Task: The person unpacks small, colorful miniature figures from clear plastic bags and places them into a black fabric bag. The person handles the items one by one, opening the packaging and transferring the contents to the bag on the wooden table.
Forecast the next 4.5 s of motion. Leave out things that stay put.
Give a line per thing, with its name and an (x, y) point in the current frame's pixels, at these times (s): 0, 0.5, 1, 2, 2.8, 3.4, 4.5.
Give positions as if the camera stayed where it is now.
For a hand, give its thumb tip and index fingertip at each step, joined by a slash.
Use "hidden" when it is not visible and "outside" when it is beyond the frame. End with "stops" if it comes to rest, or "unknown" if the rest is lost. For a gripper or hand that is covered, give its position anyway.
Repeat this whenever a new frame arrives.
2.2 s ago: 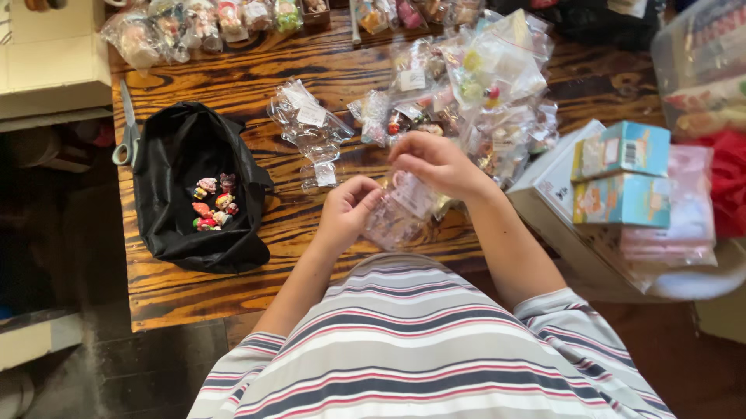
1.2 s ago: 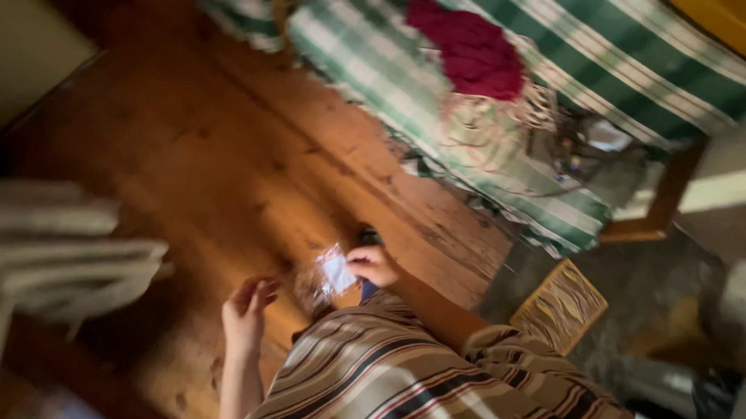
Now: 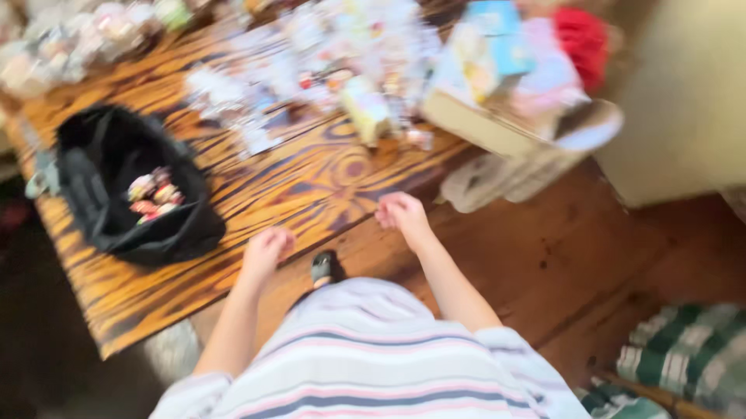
red and cream miniature figure: (416, 140) (421, 148) (301, 203) hidden (196, 250) (208, 241) (115, 320)
small clear plastic wrapper: (417, 140) (424, 148) (308, 201) (251, 234) (216, 233) (207, 267) hidden
left hand: (285, 236)/(293, 237) (291, 217)/(298, 213) (303, 201)/(296, 187) (250, 242)/(245, 241) (203, 237)/(201, 242) (173, 266)/(192, 264) (97, 312)/(85, 313)
right hand: (390, 205)/(383, 203) (423, 138)/(437, 140) (320, 195)/(316, 192) (258, 238)/(272, 232) (235, 230)/(216, 221) (237, 200)/(230, 202) (301, 184)/(302, 188)

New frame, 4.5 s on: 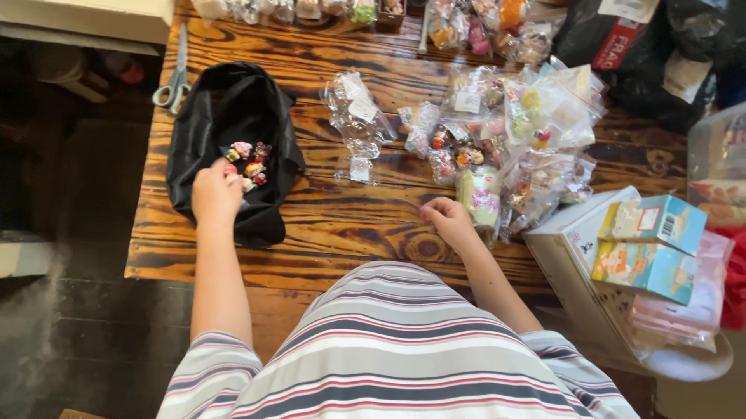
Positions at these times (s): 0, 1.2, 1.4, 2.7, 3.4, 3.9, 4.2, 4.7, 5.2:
red and cream miniature figure: (241, 183) (266, 207) stops
small clear plastic wrapper: hidden (376, 203) (379, 207) (326, 215) (195, 241) (169, 256) (161, 276) stops
left hand: (234, 168)/(228, 162) (364, 203)/(363, 188) (370, 215)/(372, 207) (316, 231)/(304, 215) (192, 253)/(179, 247) (197, 246)/(181, 241) (292, 213)/(280, 196) (391, 225)/(395, 214) (450, 224)/(454, 208)
right hand: (426, 208)/(422, 211) (396, 201)/(394, 201) (399, 208)/(397, 206) (349, 206)/(338, 192) (315, 214)/(301, 206) (545, 206)/(545, 197) (513, 210)/(533, 204) (559, 188)/(596, 169) (500, 209)/(502, 203)

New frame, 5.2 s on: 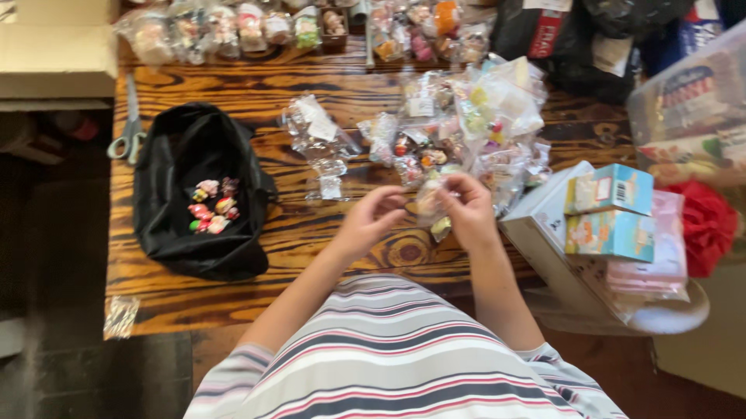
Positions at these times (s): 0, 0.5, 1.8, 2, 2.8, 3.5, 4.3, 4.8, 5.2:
white miniature figure: (429, 201) (368, 197) (350, 226) (356, 216) (358, 227) (364, 228) (350, 210) (341, 214) (359, 197)
small clear plastic wrapper: (429, 198) (363, 193) (346, 227) (349, 215) (350, 228) (356, 228) (348, 210) (334, 215) (318, 205)
left hand: (396, 213)/(398, 197) (360, 197)/(352, 181) (327, 218)/(328, 214) (278, 239)/(251, 226) (263, 249)/(233, 238) (263, 225)/(228, 208) (341, 209)/(333, 188) (324, 207)/(319, 209) (292, 198)/(286, 194)
right hand: (443, 190)/(443, 185) (389, 200)/(390, 191) (366, 214)/(369, 216) (371, 215)/(372, 216) (372, 220)/(375, 220) (376, 218)/(377, 219) (371, 206)/(378, 195) (352, 220)/(345, 203) (368, 201)/(360, 190)

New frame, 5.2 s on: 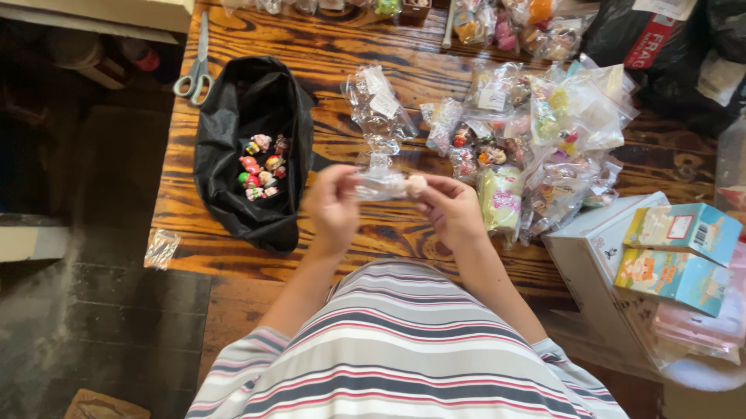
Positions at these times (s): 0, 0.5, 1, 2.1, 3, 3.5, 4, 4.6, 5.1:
bunch of empty clear wrappers: (378, 113) (378, 113) (378, 113) (371, 96) (396, 67) stops
white miniature figure: (415, 185) (430, 190) (311, 181) hidden hidden hidden hidden hidden hidden
small clear plastic wrapper: (379, 186) (345, 116) hidden (267, 177) (170, 219) (187, 225) stops
red and dark miniature figure: (460, 137) (460, 137) (460, 137) (460, 137) hidden hidden (462, 143) (420, 196) (415, 194)
small clear wrapper with white label: (465, 135) (465, 135) (465, 135) (465, 135) (462, 131) (474, 135) (467, 138) (422, 195) (409, 190)
left hand: (353, 174)/(349, 168) (347, 153)/(342, 134) (313, 184)/(309, 175) (289, 188)/(278, 180) (186, 228)/(183, 217) (375, 207)/(378, 201) (404, 191)/(414, 190) (410, 198)/(408, 187) (410, 198)/(406, 203)
right hand: (424, 191)/(416, 178) (442, 193)/(424, 184) (383, 182)/(380, 171) (357, 166)/(342, 146) (446, 165)/(449, 136) (465, 144)/(466, 135) (460, 152)/(461, 145) (430, 197)/(429, 185) (406, 216)/(416, 202)

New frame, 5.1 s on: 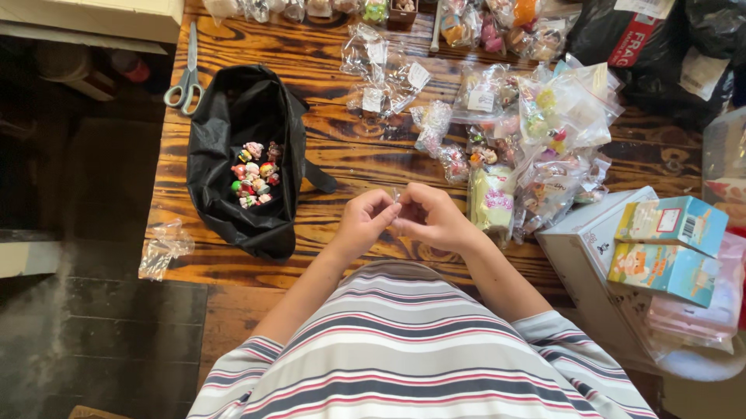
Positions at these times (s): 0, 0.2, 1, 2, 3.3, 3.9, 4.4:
red and dark miniature figure: (402, 204) (400, 204) (392, 201) (379, 205) (235, 178) hidden hidden
small clear wrapper with white label: (396, 200) (397, 202) (391, 203) (402, 208) (290, 138) (363, 47) (363, 47)
orange miniature figure: (484, 156) (484, 156) (484, 156) (484, 156) (484, 156) (478, 165) (447, 163)
left hand: (398, 208)/(395, 213) (396, 210)/(395, 217) (387, 216)/(377, 219) (397, 230)/(385, 184) (289, 160)/(262, 138) (385, 169)/(377, 141) (414, 197)/(411, 167)
right hand: (394, 226)/(404, 212) (397, 220)/(408, 213) (404, 205)/(412, 203) (412, 209)/(405, 193) (339, 172)/(333, 162) (472, 176)/(485, 154) (445, 170)/(461, 145)

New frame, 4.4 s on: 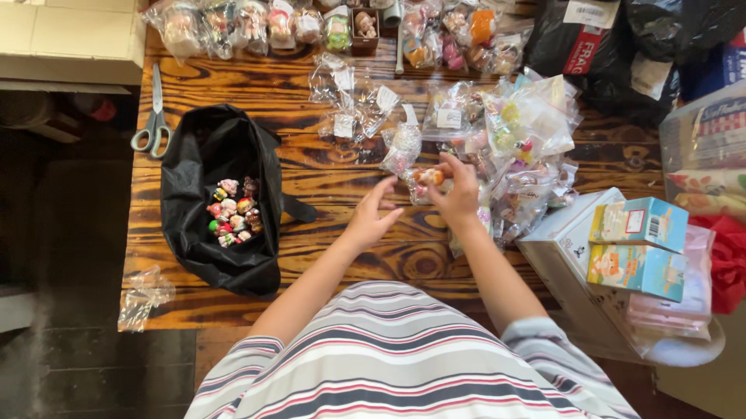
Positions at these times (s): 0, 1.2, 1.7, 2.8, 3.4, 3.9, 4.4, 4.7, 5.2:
orange miniature figure: (429, 177) (239, 184) stops
pale pink miniature figure: hidden (410, 181) hidden (383, 206) (386, 208) (414, 194) (395, 198) (323, 198) hidden
small clear plastic wrapper: hidden (410, 180) (387, 231) (384, 203) (385, 209) (329, 189) (365, 149) (366, 163) (356, 170)
left hand: (400, 211)/(395, 181) (371, 196)/(370, 187) (387, 221)/(385, 210) (365, 211)/(359, 199) (366, 213)/(368, 212) (307, 191)/(312, 194) (369, 197)/(351, 160) (324, 200)/(319, 194) (309, 199)/(306, 199)
right hand: (429, 183)/(442, 158) (418, 194)/(432, 185) (405, 228)/(403, 216) (403, 213)/(399, 206) (393, 208)/(386, 201) (424, 194)/(406, 192) (406, 194)/(392, 195) (370, 196)/(362, 196) (362, 171)/(364, 155)

